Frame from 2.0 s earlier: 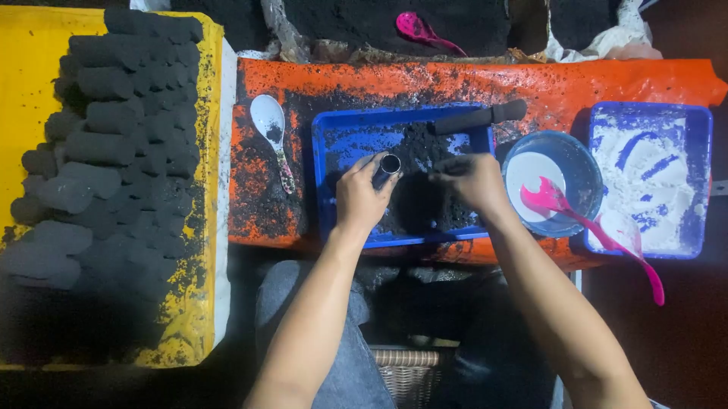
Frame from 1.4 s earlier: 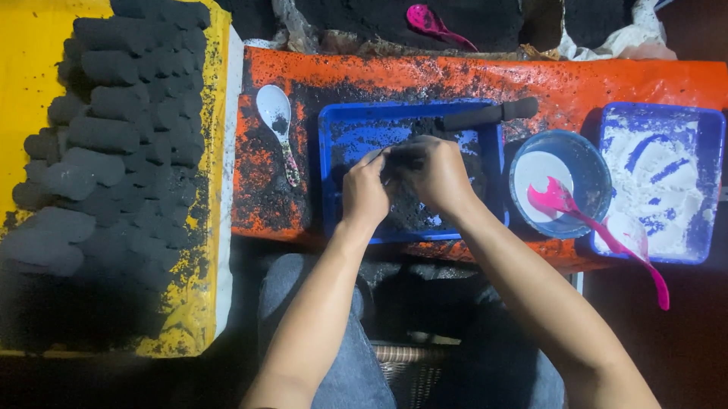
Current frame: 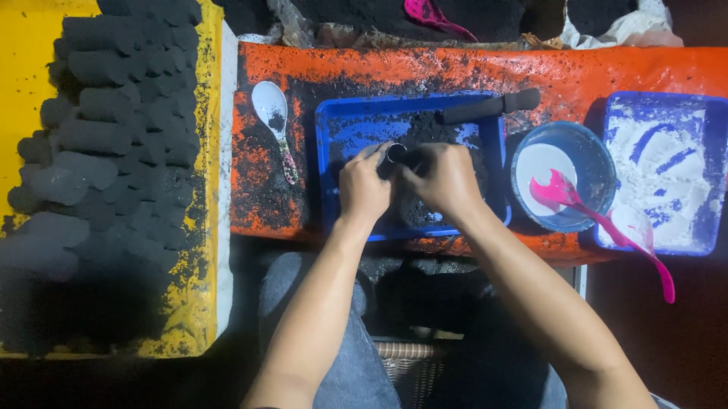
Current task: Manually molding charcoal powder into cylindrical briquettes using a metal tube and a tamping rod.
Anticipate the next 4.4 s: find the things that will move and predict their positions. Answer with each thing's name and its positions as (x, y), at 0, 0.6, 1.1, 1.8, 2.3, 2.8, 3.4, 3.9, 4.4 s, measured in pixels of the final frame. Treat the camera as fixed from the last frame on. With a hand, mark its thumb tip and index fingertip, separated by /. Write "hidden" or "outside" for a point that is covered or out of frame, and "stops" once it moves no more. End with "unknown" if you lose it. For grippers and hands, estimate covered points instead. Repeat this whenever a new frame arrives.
right hand: (400, 168)/(403, 161) (406, 154)/(410, 148) (432, 197)/(427, 194) (402, 154)/(403, 140) (396, 158)/(393, 142) (419, 187)/(418, 183) (429, 158)/(429, 146) (399, 157)/(396, 142) (448, 165)/(452, 145)

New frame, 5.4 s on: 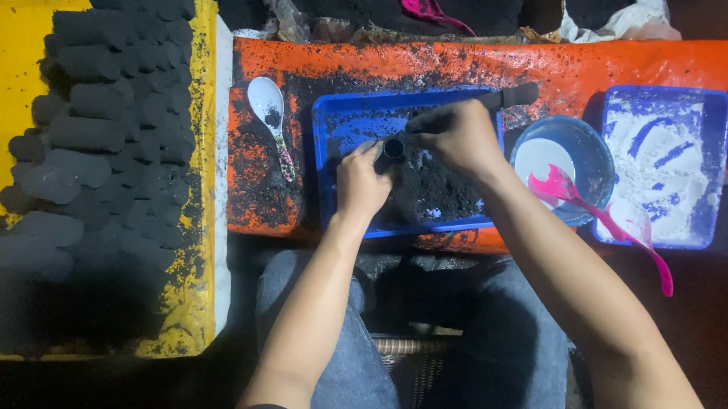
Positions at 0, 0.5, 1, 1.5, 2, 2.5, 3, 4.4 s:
right hand: (414, 139)/(413, 127) (398, 147)/(394, 133) (399, 129)/(400, 118) (437, 192)/(438, 192) (429, 142)/(429, 131) (399, 151)/(395, 136) (406, 171)/(396, 155) (414, 180)/(412, 155)

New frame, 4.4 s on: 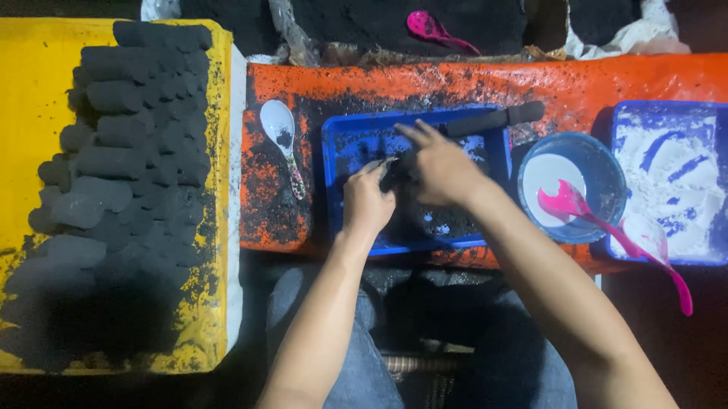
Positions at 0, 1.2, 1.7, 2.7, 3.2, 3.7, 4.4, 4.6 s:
metal tube mold: (391, 172) (396, 174) (391, 180) (391, 186) (392, 178) hidden hidden hidden
dark tamping rod: (495, 119) (489, 97) (428, 144) (404, 165) (407, 155) hidden hidden hidden
left hand: (394, 189)/(390, 164) (403, 184)/(396, 162) (399, 187)/(395, 165) (402, 185)/(394, 164) (410, 146)/(385, 137) (403, 152)/(387, 140) (407, 157)/(391, 139) (408, 156)/(394, 130)
right hand: (423, 199)/(421, 174) (495, 81)/(506, 81) (419, 144)/(440, 118) (401, 204)/(406, 167) (392, 193)/(394, 166) (390, 193)/(392, 171) (390, 190)/(391, 177) (392, 190)/(393, 181)

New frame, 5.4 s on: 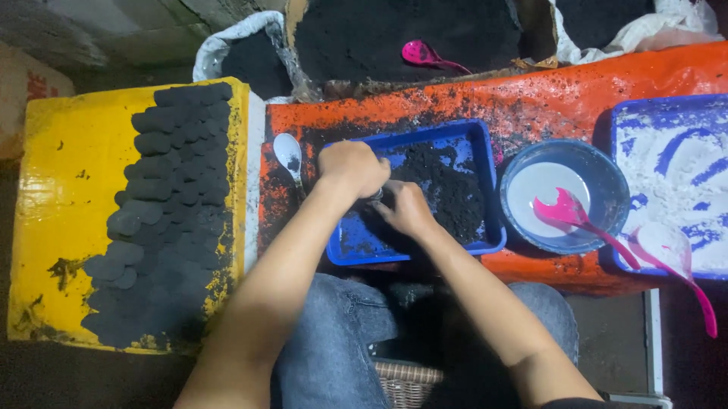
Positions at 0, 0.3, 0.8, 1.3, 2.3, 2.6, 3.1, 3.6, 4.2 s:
dark tamping rod: hidden (367, 179) (381, 147) (374, 140) (381, 139) (381, 142) (380, 132) (373, 174) (367, 134)
left hand: (383, 161)/(362, 168) (397, 152)/(379, 156) (406, 140)/(383, 151) (393, 139)/(373, 147) (392, 149)/(384, 151) (391, 149)/(383, 152) (399, 135)/(386, 146) (382, 182)/(360, 166) (390, 132)/(370, 144)
right hand: (374, 205)/(377, 188) (372, 205)/(374, 185) (373, 208)/(376, 188) (368, 202)/(362, 194) (370, 206)/(369, 201) (371, 204)/(371, 200) (372, 200)/(374, 198) (366, 197)/(373, 199) (366, 197)/(366, 196)

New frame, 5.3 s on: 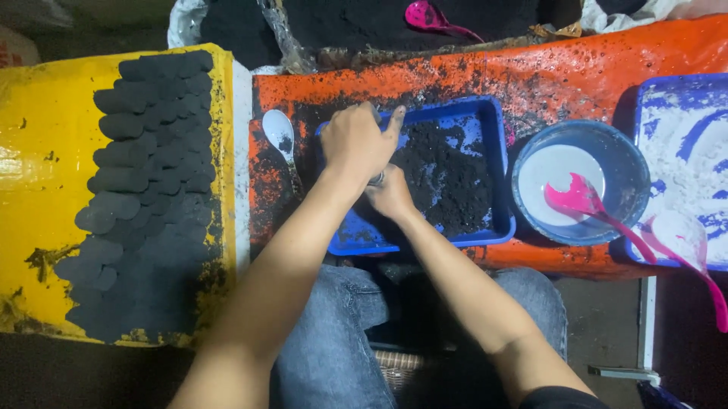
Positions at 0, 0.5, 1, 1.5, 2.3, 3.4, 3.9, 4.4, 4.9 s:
metal tube mold: (377, 180) (378, 180) (376, 181) hidden hidden (382, 183) (381, 170) (394, 168) hidden
dark tamping rod: (377, 118) (377, 118) (377, 119) (382, 165) hidden (360, 169) (356, 149) (372, 147) (372, 143)
left hand: (400, 114)/(374, 127) (399, 113)/(377, 125) (403, 114)/(378, 132) (407, 162)/(365, 143) (376, 158)/(361, 142) (374, 180)/(354, 165) (372, 159)/(361, 123) (388, 157)/(379, 120) (387, 150)/(381, 122)
right hand: (369, 188)/(363, 180) (369, 187)/(364, 181) (371, 187)/(364, 179) (369, 184)/(367, 176) (360, 173)/(362, 167) (368, 189)/(376, 172) (373, 182)/(378, 161) (379, 179)/(382, 156) (373, 160)/(377, 148)

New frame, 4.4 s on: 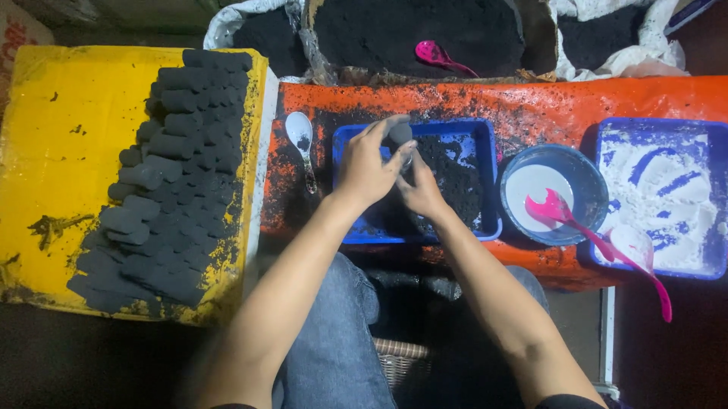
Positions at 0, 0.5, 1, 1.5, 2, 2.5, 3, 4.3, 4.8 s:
metal tube mold: (405, 166) hidden hidden hidden hidden hidden (492, 134) (472, 137) (472, 137)
dark tamping rod: (399, 137) (398, 135) (389, 132) (390, 137) (423, 129) (461, 133) (503, 118) (488, 121) (488, 121)
left hand: (412, 147)/(407, 117) (410, 142)/(408, 119) (402, 139)/(396, 116) (401, 152)/(394, 122) (432, 141)/(429, 109) (441, 146)/(425, 115) (380, 185)/(370, 168) (393, 182)/(379, 159) (365, 177)/(363, 158)
right hand: (393, 174)/(397, 154) (383, 162)/(388, 152) (375, 157)/(380, 147) (378, 166)/(380, 150) (411, 135)/(408, 126) (449, 155)/(461, 128) (489, 130)/(496, 119) (469, 121)/(520, 89) (389, 185)/(391, 150)

